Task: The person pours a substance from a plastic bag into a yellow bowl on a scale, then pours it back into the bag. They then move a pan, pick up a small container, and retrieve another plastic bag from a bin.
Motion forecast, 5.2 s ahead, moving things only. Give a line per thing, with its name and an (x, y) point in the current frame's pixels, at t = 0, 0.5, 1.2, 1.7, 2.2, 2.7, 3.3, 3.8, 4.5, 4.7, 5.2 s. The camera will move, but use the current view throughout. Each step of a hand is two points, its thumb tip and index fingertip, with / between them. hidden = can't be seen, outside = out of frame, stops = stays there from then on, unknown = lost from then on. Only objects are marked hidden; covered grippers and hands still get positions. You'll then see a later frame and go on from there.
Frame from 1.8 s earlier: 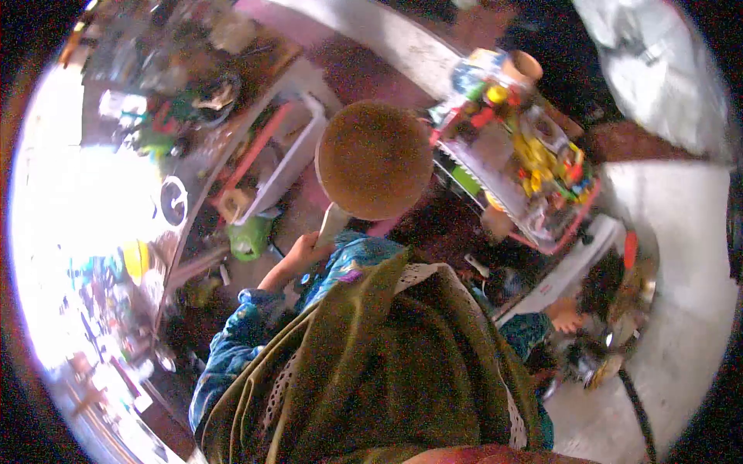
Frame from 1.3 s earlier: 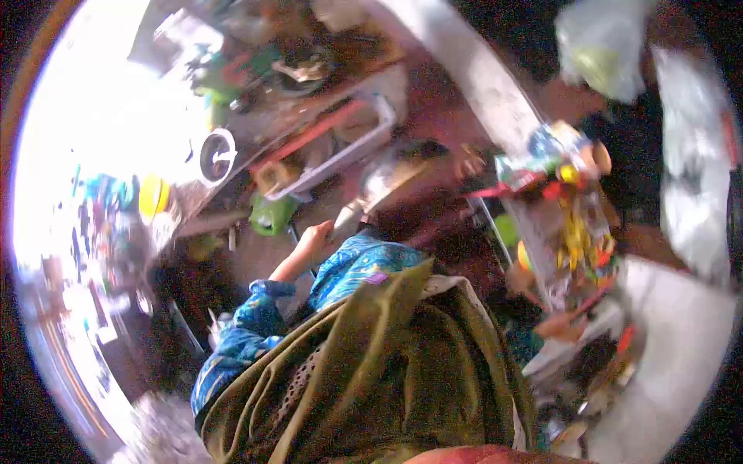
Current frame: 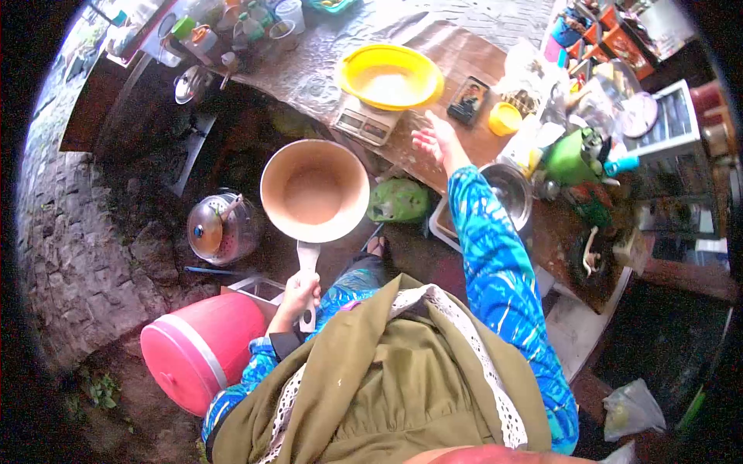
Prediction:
beige saucepan with long handle: (315, 191) (273, 190) (291, 145) (314, 120) (312, 99) (410, 87) stops
yellow plastic bowl: (390, 78) (336, 61) (310, 68) stops
digital kitchen scale: (369, 117) (369, 117) (367, 107) (399, 124) (407, 116) (398, 138) stops
left hand: (317, 276)/(317, 279) (286, 265)/(287, 267) (283, 225)/(283, 228) (286, 205)/(285, 210) (288, 185)/(286, 190) (353, 135)/(348, 140) (358, 135)/(352, 139) (327, 119)/(346, 139) (393, 231)/(384, 231) (422, 228)/(408, 230) (459, 296)/(450, 292)
right hand: (429, 112)/(428, 120) (362, 70)/(364, 71) (346, 92)/(356, 72) (369, 115)/(368, 93) (375, 136)/(377, 101) (433, 171)/(436, 161) (405, 159)/(406, 138) (403, 162)/(407, 141) (464, 306)/(460, 313) (460, 321)/(458, 324) (480, 358)/(476, 359)

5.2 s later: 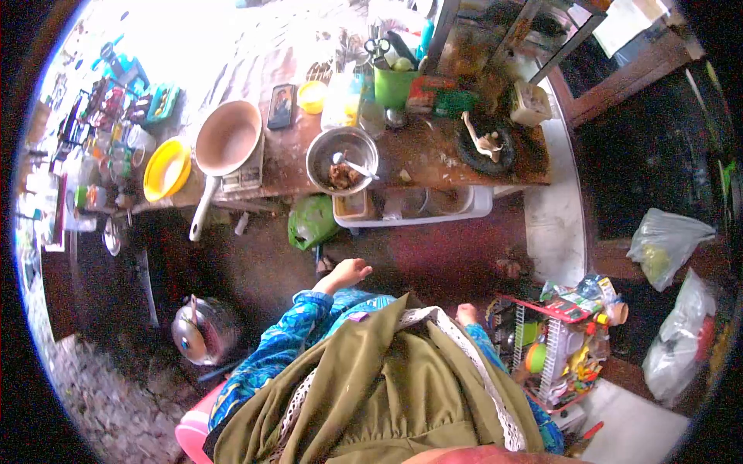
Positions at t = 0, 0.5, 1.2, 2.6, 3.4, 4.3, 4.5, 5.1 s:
small square beige container: (352, 205) (352, 205) (352, 205) (368, 239) (364, 293) stops
round clear tub with white bag inside: (409, 204) (409, 204) (409, 204) (409, 204) (392, 207) (404, 205) (412, 205) (433, 200)
left hand: (370, 266)/(363, 267) (371, 280)/(366, 280) (391, 284)/(390, 287) (369, 277)/(361, 274) (369, 306)/(369, 309) stops
right hand: (457, 304)/(455, 307) (463, 268)/(464, 268) (398, 215)/(401, 219) (385, 232)/(389, 230) (411, 210)/(412, 198) (432, 203)/(431, 202) (439, 202)/(439, 201) (471, 211)/(468, 200)

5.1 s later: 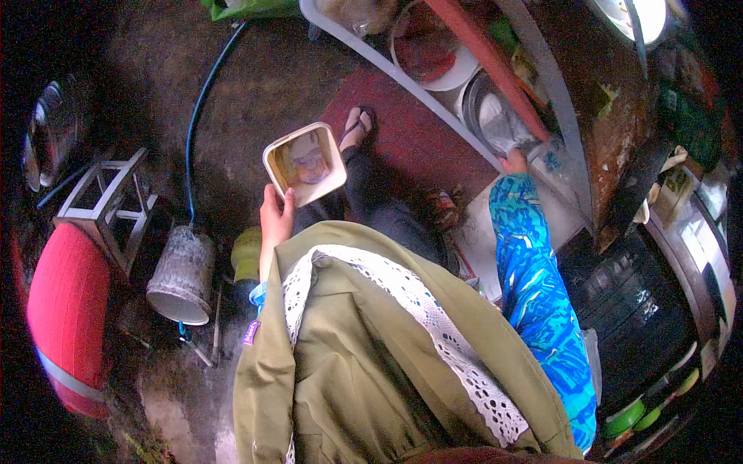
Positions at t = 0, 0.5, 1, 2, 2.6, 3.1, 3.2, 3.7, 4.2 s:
small plastic bag of white powder: hidden hidden hidden (434, 38) (447, 54) (449, 46) (449, 47) (448, 56) (446, 43)
right hand: (498, 156)/(506, 142) (517, 144)/(530, 146) (409, 26)/(417, 28) (438, 36)/(441, 35) (473, 57)/(470, 52) (474, 42)/(463, 37) (474, 40)/(461, 35) (472, 40)/(459, 36) (452, 37)/(461, 43)

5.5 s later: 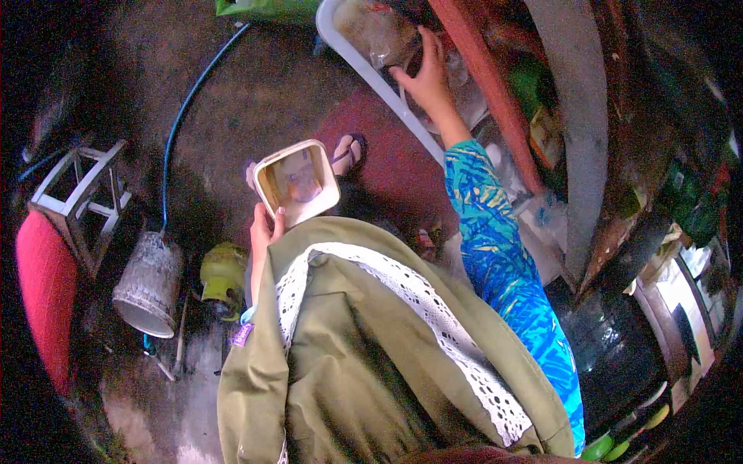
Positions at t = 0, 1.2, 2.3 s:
small square beige container: (296, 183) (283, 151) (274, 208)
clear plastic bag with tan contents: (377, 34) (467, 125) (390, 194)
left hand: (279, 206)/(273, 206) (261, 186)/(261, 180) (247, 235)/(250, 226)
right hand: (403, 54)/(414, 34) (442, 144)/(464, 111) (406, 218)/(423, 199)

